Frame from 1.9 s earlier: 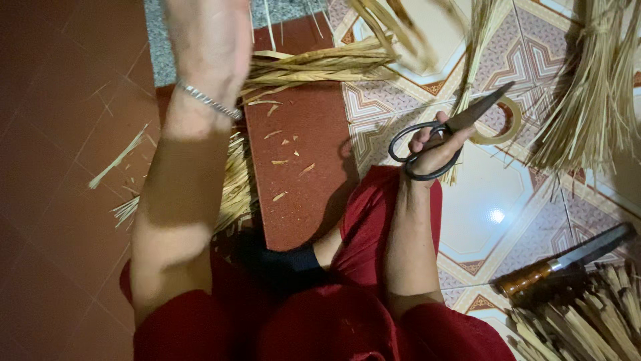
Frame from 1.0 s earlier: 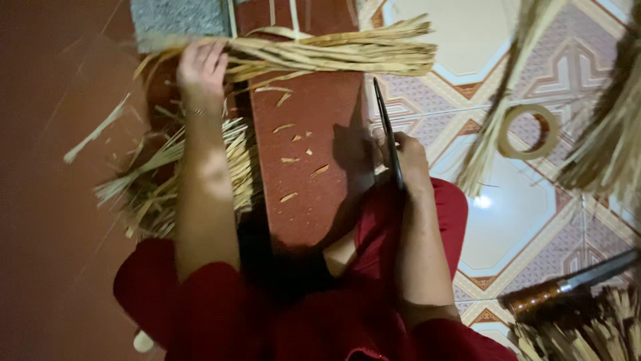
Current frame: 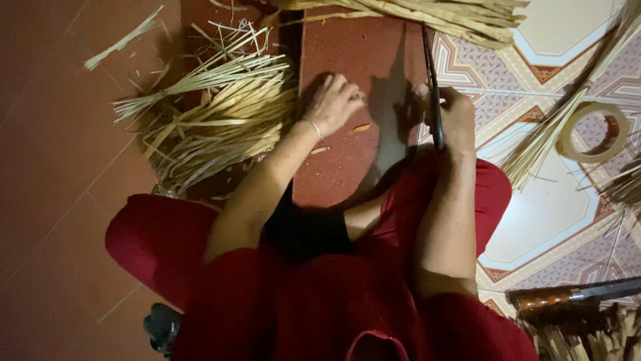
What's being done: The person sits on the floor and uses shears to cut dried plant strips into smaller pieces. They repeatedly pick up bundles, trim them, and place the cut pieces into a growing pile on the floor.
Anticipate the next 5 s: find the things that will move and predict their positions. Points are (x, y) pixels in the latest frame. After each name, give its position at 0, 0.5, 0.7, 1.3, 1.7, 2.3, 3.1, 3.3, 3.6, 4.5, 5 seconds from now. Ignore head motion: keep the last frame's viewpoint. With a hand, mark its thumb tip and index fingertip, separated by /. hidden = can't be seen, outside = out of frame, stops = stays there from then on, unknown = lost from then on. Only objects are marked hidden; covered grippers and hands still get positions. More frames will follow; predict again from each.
black-handled metal shears: (434, 88) (437, 96) (440, 92) (436, 92) (430, 87) (421, 82) (421, 94) (396, 98) (372, 105) (378, 137) (378, 137)
small bunch of dried plant strips: hidden hidden hidden hidden hidden (236, 127) (234, 109) (238, 96) (267, 107) (347, 115) (351, 119)
handful of short strip offcuts: (340, 100) (354, 113) (331, 116) (319, 136) hidden hidden hidden hidden hidden hidden hidden
left hand: (358, 107)/(355, 97) (350, 115)/(354, 115) (333, 118)/(335, 117) (311, 135)/(319, 126) (210, 67)/(211, 61) (259, 121)/(257, 109) (250, 92)/(250, 88) (268, 77)/(264, 81) (295, 73)/(298, 72) (367, 105)/(367, 103) (370, 107)/(368, 100)
right hand: (423, 89)/(429, 97) (426, 89)/(432, 98) (427, 87)/(432, 98) (426, 87)/(433, 100) (424, 87)/(433, 107) (416, 86)/(427, 105) (412, 92)/(422, 95) (394, 103)/(404, 93) (382, 117)/(390, 98) (408, 89)/(395, 77) (399, 93)/(392, 86)

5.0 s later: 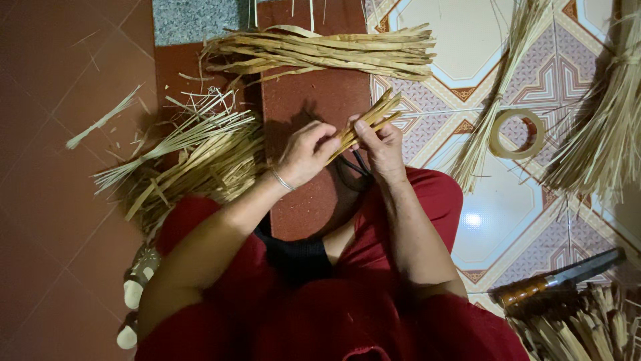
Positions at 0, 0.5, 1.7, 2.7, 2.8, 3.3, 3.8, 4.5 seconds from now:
black-handled metal shears: (350, 160) (350, 160) (339, 160) (352, 142) (350, 128) (338, 142) stops
small bunch of dried plant strips: (322, 152) (315, 164) (287, 136) (251, 137) (253, 136) (263, 148) stops
left hand: (336, 140)/(334, 134) (340, 125)/(338, 116) (312, 117)/(312, 124) (272, 113)/(271, 111) (275, 115)/(275, 114) (292, 130)/(290, 131) stops
right hand: (358, 124)/(352, 120) (341, 137)/(338, 137) (339, 155)/(351, 133) (349, 150)/(354, 134) (353, 151)/(351, 133) (351, 154)/(333, 134) (348, 149)/(329, 150) (346, 148)/(326, 149)

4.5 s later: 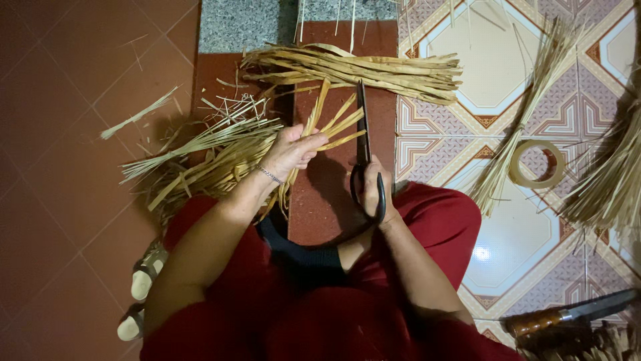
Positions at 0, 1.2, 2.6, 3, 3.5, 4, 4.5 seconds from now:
black-handled metal shears: (365, 150) (360, 151) (382, 148) (362, 156) (363, 156) (352, 161) (354, 160)
left hand: (324, 138)/(321, 137) (317, 136)/(313, 135) (316, 140)/(312, 141) (319, 135)/(313, 146) (323, 138)/(312, 149) (310, 127)/(307, 112) (317, 134)/(317, 122)
right hand: (374, 160)/(352, 160) (369, 162)/(350, 157) (388, 157)/(369, 157) (369, 167)/(363, 149) (372, 164)/(359, 157) (362, 174)/(351, 162) (363, 168)/(354, 165)

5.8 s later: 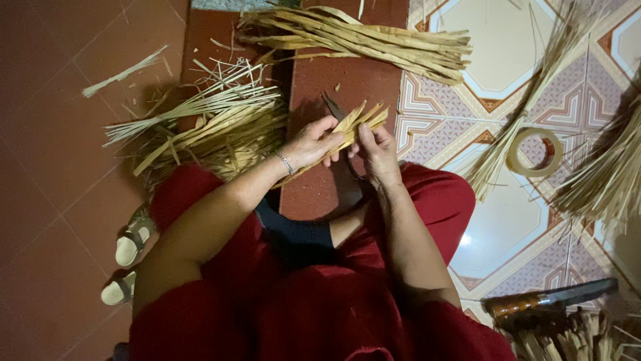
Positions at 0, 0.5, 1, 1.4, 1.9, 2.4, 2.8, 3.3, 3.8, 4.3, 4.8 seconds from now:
black-handled metal shears: (349, 140) (349, 140) (349, 140) (349, 140) (349, 140) (355, 139) (356, 140) (336, 147) (347, 142) (346, 142) (340, 146)
small bunch of dried plant strips: (312, 155) (315, 154) (323, 139) (265, 89) (230, 80) (217, 93) (223, 95) (246, 103) (266, 118) (267, 118) (262, 114)
left hand: (341, 134)/(340, 138) (351, 140)/(349, 133) (318, 136)/(332, 139) (240, 63)/(247, 53) (160, 19)/(177, 6) (225, 41)/(235, 41) (251, 67)/(257, 68) (268, 81)/(273, 85) (293, 101)/(296, 106) (293, 106)/(296, 109) (285, 97)/(287, 101)
right hand: (362, 126)/(354, 131) (365, 124)/(360, 127) (393, 129)/(383, 128) (386, 135)/(376, 135) (349, 151)/(340, 149) (359, 159)/(372, 143) (364, 163)/(379, 146) (352, 165)/(338, 138) (354, 156)/(343, 133) (353, 151)/(339, 146) (350, 161)/(332, 141)

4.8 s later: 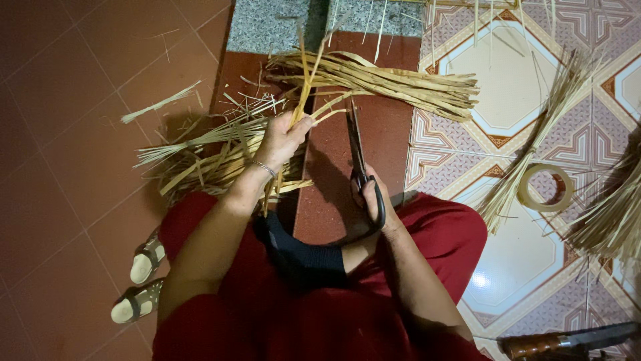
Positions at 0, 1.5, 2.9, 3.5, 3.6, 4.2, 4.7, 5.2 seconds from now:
black-handled metal shears: (360, 167) (387, 156) (366, 168) (358, 170) (359, 170) (340, 186) (349, 177) (350, 188)
small bunch of dried plant strips: (287, 135) (291, 152) (251, 138) (282, 145) (280, 144) (273, 133) (276, 142) (261, 128)
long thin curved strip offcut: hidden hidden hidden hidden hidden (361, 144) (376, 131) (376, 131)
left hand: (310, 121)/(311, 125) (317, 147)/(317, 142) (266, 127)/(284, 125) (296, 143)/(309, 150) (294, 141)/(307, 147) (284, 126)/(299, 125) (287, 140)/(301, 143) (278, 127)/(280, 119)
right hand: (369, 181)/(351, 163) (399, 164)/(373, 155) (392, 178)/(353, 167) (395, 179)/(337, 170) (396, 180)/(341, 167) (363, 187)/(337, 200) (375, 180)/(336, 175) (340, 188)/(347, 177)

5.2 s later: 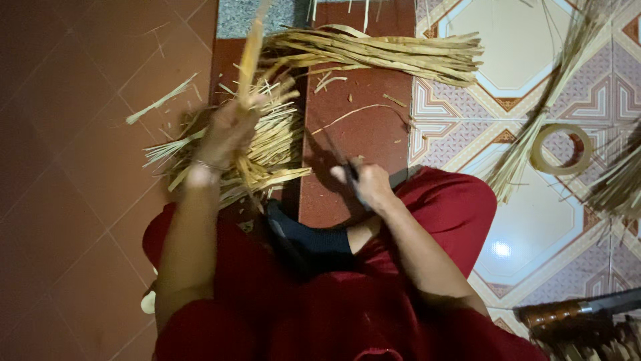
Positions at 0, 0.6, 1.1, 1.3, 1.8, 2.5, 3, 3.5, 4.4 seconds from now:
small bunch of dried plant strips: (243, 115) (197, 93) (244, 91) (268, 100) (340, 105) (362, 60) hidden hidden hidden
long thin curved strip offcut: (361, 108) (361, 108) (361, 108) (361, 108) (361, 108) (361, 108) (361, 108) (358, 71) (232, 125)
left hand: (260, 113)/(263, 104) (186, 53)/(203, 62) (209, 50)/(236, 54) (208, 57)/(231, 63) (280, 84)/(283, 90) (329, 79)/(325, 72) (347, 112)/(326, 66) (343, 100)/(342, 94) (241, 131)/(241, 134)
right hand: (337, 169)/(344, 157) (360, 177)/(355, 151) (327, 167)/(306, 160) (367, 122)/(344, 107) (407, 100)/(400, 101) (427, 66)/(421, 68) (433, 70)/(426, 71) (431, 73)/(425, 75) (390, 112)/(390, 117)

